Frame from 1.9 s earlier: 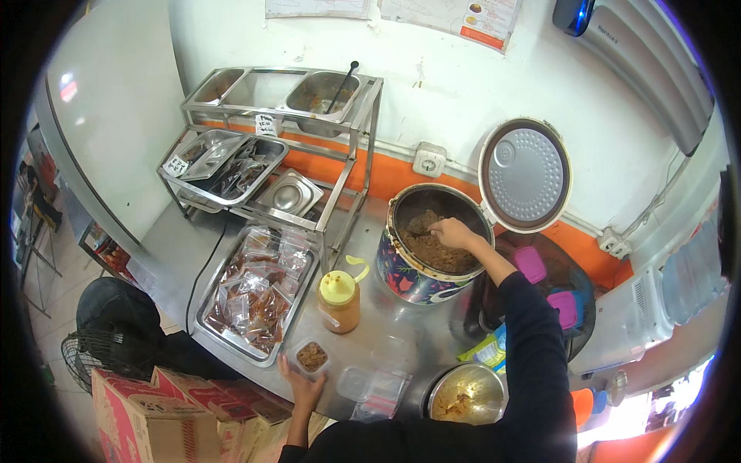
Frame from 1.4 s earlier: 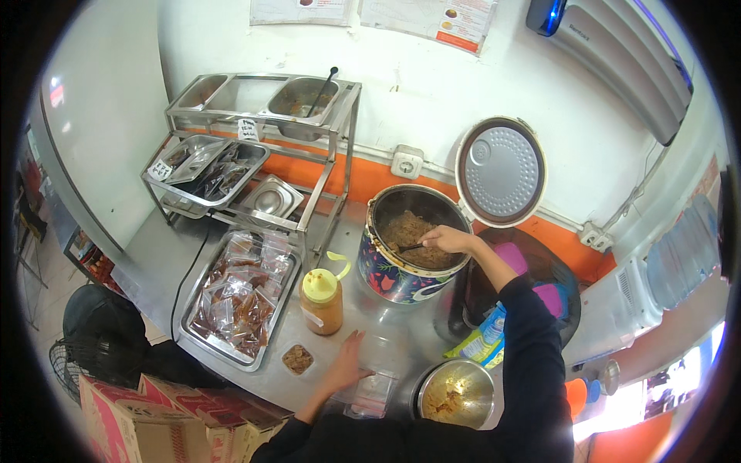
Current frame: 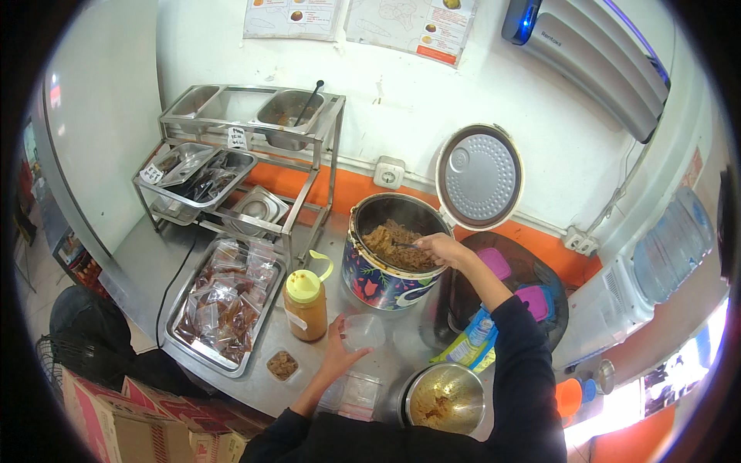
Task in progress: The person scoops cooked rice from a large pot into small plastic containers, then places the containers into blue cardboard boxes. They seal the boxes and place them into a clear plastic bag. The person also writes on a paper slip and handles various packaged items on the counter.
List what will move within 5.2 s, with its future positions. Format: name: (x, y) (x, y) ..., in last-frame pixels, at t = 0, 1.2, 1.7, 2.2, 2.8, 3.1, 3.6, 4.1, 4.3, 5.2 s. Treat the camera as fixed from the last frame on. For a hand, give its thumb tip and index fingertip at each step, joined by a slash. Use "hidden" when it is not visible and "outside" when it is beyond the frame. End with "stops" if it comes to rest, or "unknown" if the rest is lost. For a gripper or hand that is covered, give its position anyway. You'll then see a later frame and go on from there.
small clear plastic container: (362, 332) (360, 333) (373, 314) (381, 311) (375, 326) (373, 327) (367, 330) (367, 341) (377, 346) (374, 349)
black spoon: (404, 244) (421, 257) (437, 240) (415, 301) (395, 307) (396, 315) (401, 230) (389, 255) (393, 254) (379, 244)
left hand: (370, 351)/(340, 316) (370, 348)/(336, 316) (383, 331)/(345, 295) (390, 331)/(345, 292) (389, 346)/(340, 310) (387, 348)/(339, 316) (382, 350)/(338, 320) (380, 360)/(340, 333) (387, 365)/(350, 336) (387, 365)/(351, 338)
right hand: (419, 244)/(413, 248) (438, 258)/(429, 264) (464, 246)/(455, 252) (446, 292)/(437, 298) (448, 322)/(431, 307) (445, 327)/(428, 315) (422, 231)/(420, 228) (400, 250)/(396, 250) (404, 249)/(400, 252) (402, 243)/(399, 244)

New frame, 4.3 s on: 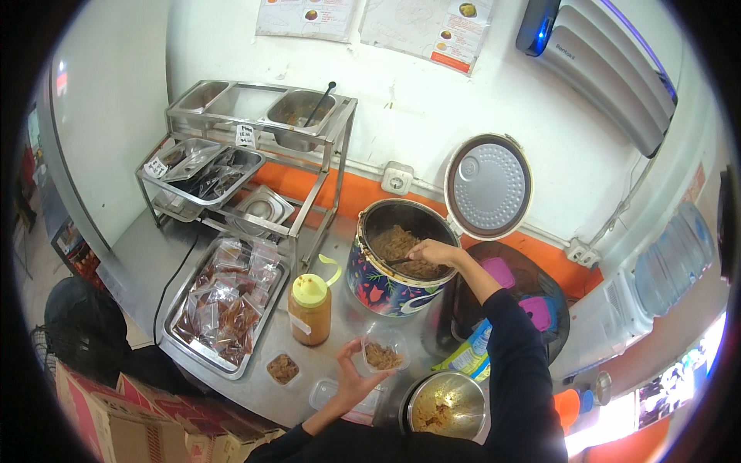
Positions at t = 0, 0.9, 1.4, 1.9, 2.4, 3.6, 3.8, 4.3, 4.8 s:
small clear plastic container: (382, 353) (379, 355) (377, 354) (374, 349) (376, 322) (382, 346) (384, 351) (370, 346) (362, 351)
black spoon: (399, 260) (386, 250) (383, 253) (393, 247) (430, 259) (399, 339) (407, 334) (494, 194) (502, 182)
white hinged rice cooker lid: (489, 186) (489, 186) (489, 186) (489, 186) (489, 186) (489, 186) (489, 186) (489, 186) (472, 184)
left hand: (390, 372)/(355, 342) (390, 373)/(356, 344) (389, 373)/(353, 343) (384, 367)/(350, 339) (385, 341)/(351, 312) (388, 365)/(357, 334) (389, 370)/(357, 339) (375, 361)/(348, 335) (364, 367)/(344, 337)
right hand: (410, 256)/(406, 258) (410, 250)/(406, 251) (401, 260)/(403, 260) (413, 248)/(408, 253) (454, 263)/(444, 266) (457, 354)/(439, 342) (462, 343)/(450, 333) (512, 221)/(521, 225) (508, 196)/(515, 192)

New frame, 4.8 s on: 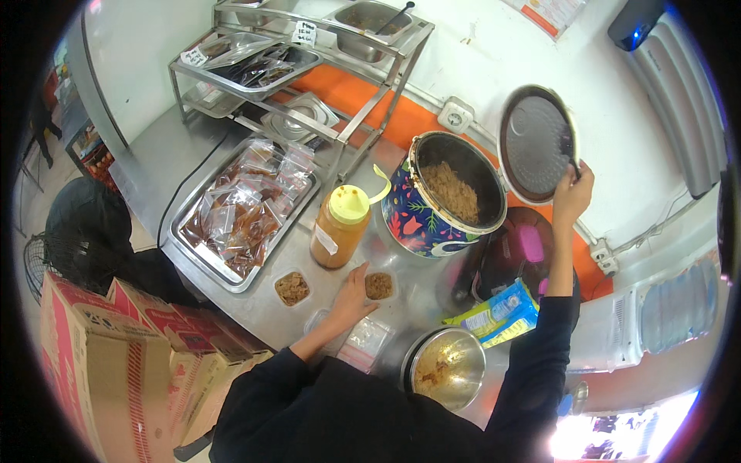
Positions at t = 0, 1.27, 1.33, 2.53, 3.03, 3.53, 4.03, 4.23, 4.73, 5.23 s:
black spoon: (568, 154) (493, 189) stops
white hinged rice cooker lid: (538, 145) (464, 184) stops
clear plastic container lid: (323, 323) (342, 318) (345, 316) (383, 280) (382, 276) (377, 274) stops
clear plastic container lid: hidden (342, 320) (342, 318) (315, 297) (320, 300) (319, 298) (341, 296) (354, 295) (358, 292) (296, 288)
left hand: (378, 303)/(366, 266) (330, 305)/(335, 297) (334, 306)/(338, 297) (309, 285)/(306, 274) (311, 286)/(308, 276) (310, 284)/(307, 274) (330, 285)/(326, 277) (342, 289)/(339, 282) (307, 279)/(304, 271) (283, 284)/(286, 285)
right hand: (570, 170)/(578, 169) (504, 207)/(516, 192) (505, 206)/(520, 189) (377, 292)/(395, 262) (366, 286)/(386, 261) (363, 283)/(370, 260) (364, 281)/(370, 259) (365, 294)/(361, 264) (348, 302)/(351, 274) (290, 304)/(296, 272)

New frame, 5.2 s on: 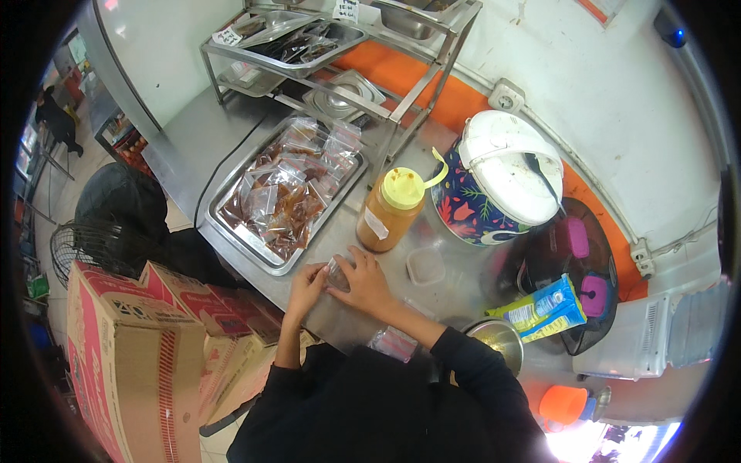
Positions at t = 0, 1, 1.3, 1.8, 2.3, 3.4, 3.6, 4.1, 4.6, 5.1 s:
small clear plastic container: (337, 274) (380, 270) (422, 262) (431, 256) (335, 376) outside hidden hidden hidden hidden
small clear plastic container: (425, 266) (425, 266) (425, 266) (431, 266) (336, 384) outside outside hidden hidden hidden
clear plastic container lid: (338, 272) (379, 267) (422, 259) (431, 252) (336, 369) outside hidden hidden hidden hidden
left hand: (324, 268)/(327, 269) (352, 269)/(355, 261) (401, 276)/(395, 263) (423, 265)/(412, 256) (323, 402)/(315, 377) outside unknown
right hand: (331, 289)/(339, 256) (377, 288)/(386, 242) (419, 265)/(433, 238) (442, 252)/(444, 241) (341, 388)/(334, 359) outside unknown

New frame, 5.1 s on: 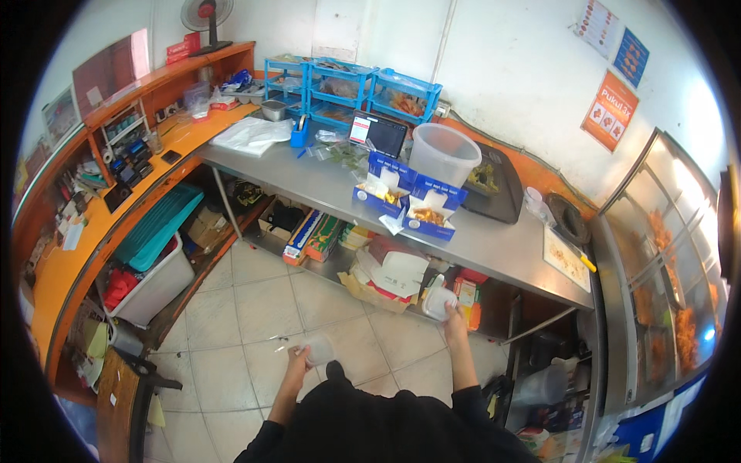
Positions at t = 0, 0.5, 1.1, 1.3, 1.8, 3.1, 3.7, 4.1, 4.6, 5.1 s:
small clear plastic container: (439, 303) (444, 225) (440, 220) stops
small clear plastic container: (315, 350) (314, 233) (312, 183) (305, 178) (305, 175) (386, 191) stops
clear plastic container lid: (315, 348) (314, 230) (312, 181) (305, 175) (305, 173) (387, 189) stops
clear plastic container lid: (439, 302) (445, 227) (440, 218) stops
blue cardboard meal box: (383, 188) (383, 188) (383, 188) (383, 188) (383, 188) (375, 198) (378, 197) (379, 199) (380, 201) (382, 204)
left hand: (306, 347)/(299, 346) (306, 231)/(301, 235) (305, 181)/(300, 182) (302, 178)/(297, 176) (300, 179)/(298, 178) (351, 199)/(352, 194) (352, 194)/(353, 191) stops
right hand: (446, 302)/(447, 297) (453, 223)/(455, 227) (352, 172)/(351, 171) (345, 152)/(349, 149) (353, 155)/(359, 149) (375, 201)/(394, 190) (382, 204)/(400, 192) (388, 206)/(404, 195) (389, 207)/(402, 201) (380, 205)/(395, 199)

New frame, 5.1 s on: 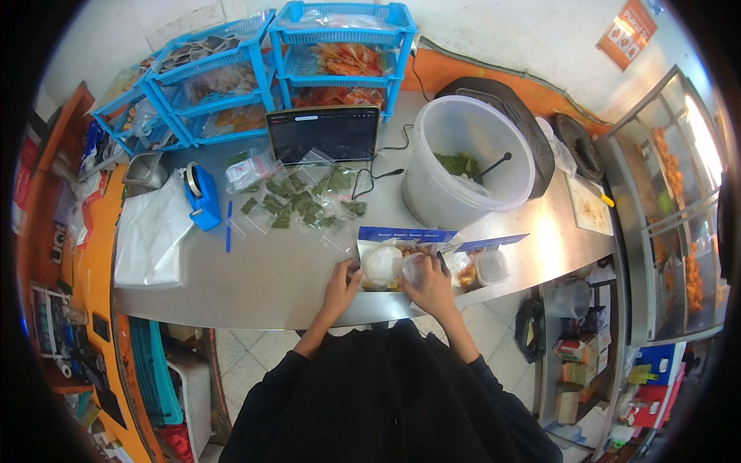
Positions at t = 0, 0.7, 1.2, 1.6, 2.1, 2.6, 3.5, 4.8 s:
white paper slip: (421, 302) (421, 302) (421, 302) (425, 304) (437, 298) (376, 293) (229, 289) (222, 268)
blue pen: (228, 226) (228, 226) (228, 226) (228, 226) (228, 226) (228, 226) (237, 225) (256, 271)
left hand: (360, 273)/(353, 260) (358, 273)/(353, 262) (360, 272)/(352, 259) (352, 269)/(350, 260) (351, 259)/(348, 252) (347, 307)/(363, 289) (236, 296)/(226, 273) (243, 292)/(223, 256)
right hand: (405, 282)/(420, 260) (406, 264)/(431, 248) (422, 266)/(433, 250) (428, 318)/(428, 304) (444, 303)/(445, 302) (375, 343)/(373, 341) (246, 241)/(246, 234) (246, 261)/(253, 274)

